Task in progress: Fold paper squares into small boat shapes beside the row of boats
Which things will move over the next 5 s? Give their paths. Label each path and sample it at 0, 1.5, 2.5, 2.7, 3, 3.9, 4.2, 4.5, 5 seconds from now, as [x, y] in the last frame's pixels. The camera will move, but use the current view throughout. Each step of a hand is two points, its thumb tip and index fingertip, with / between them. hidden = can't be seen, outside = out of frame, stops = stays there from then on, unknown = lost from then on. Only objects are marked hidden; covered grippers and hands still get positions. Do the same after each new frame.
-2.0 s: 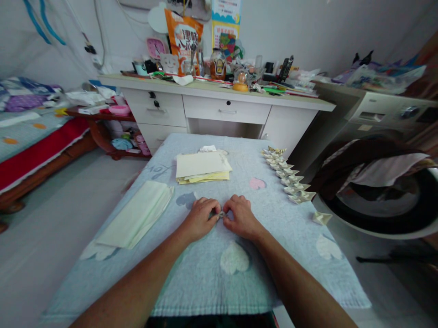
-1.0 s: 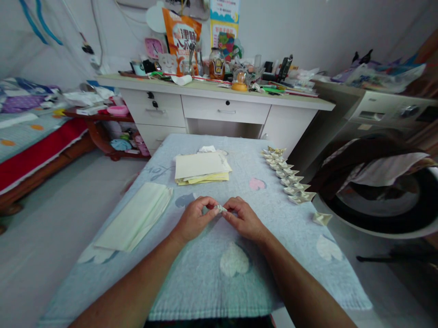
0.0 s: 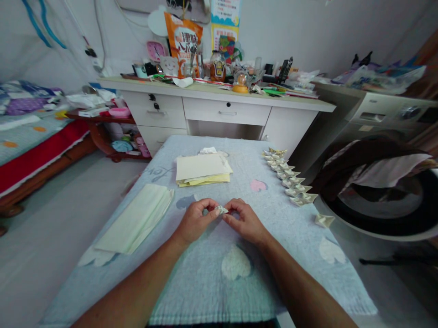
right hand: [222, 216]/[223, 216] [224, 213]/[227, 218] [221, 213]/[225, 221] [223, 213]/[226, 219] [223, 215]/[224, 217] [227, 210]/[225, 209] [227, 210]/[221, 204] [227, 210]/[223, 205] [224, 212]/[225, 208]

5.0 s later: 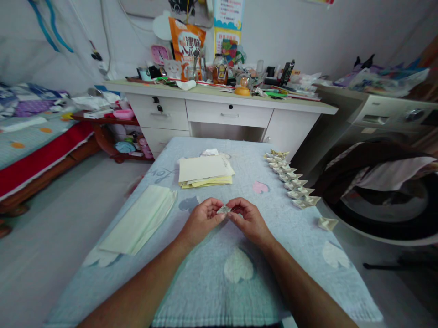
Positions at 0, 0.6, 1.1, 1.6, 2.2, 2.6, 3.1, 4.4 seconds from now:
left hand: [226, 215]/[223, 208] [217, 208]/[220, 206] [218, 206]/[221, 208] [223, 208]/[224, 207] [226, 212]/[222, 214] [223, 209]/[221, 213] [224, 213]/[220, 216] [224, 212]/[227, 211]
right hand: [227, 214]/[228, 210] [239, 203]/[235, 205] [230, 218]/[233, 210] [231, 210]/[230, 209] [227, 213]/[229, 217] [230, 212]/[231, 218] [226, 215]/[228, 217] [232, 212]/[234, 217]

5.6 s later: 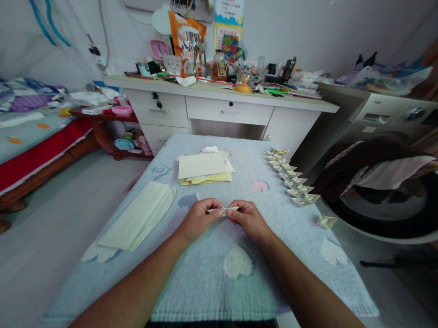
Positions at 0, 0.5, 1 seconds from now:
left hand: [225, 211]/[223, 213] [224, 214]/[228, 205] [224, 210]/[224, 203]

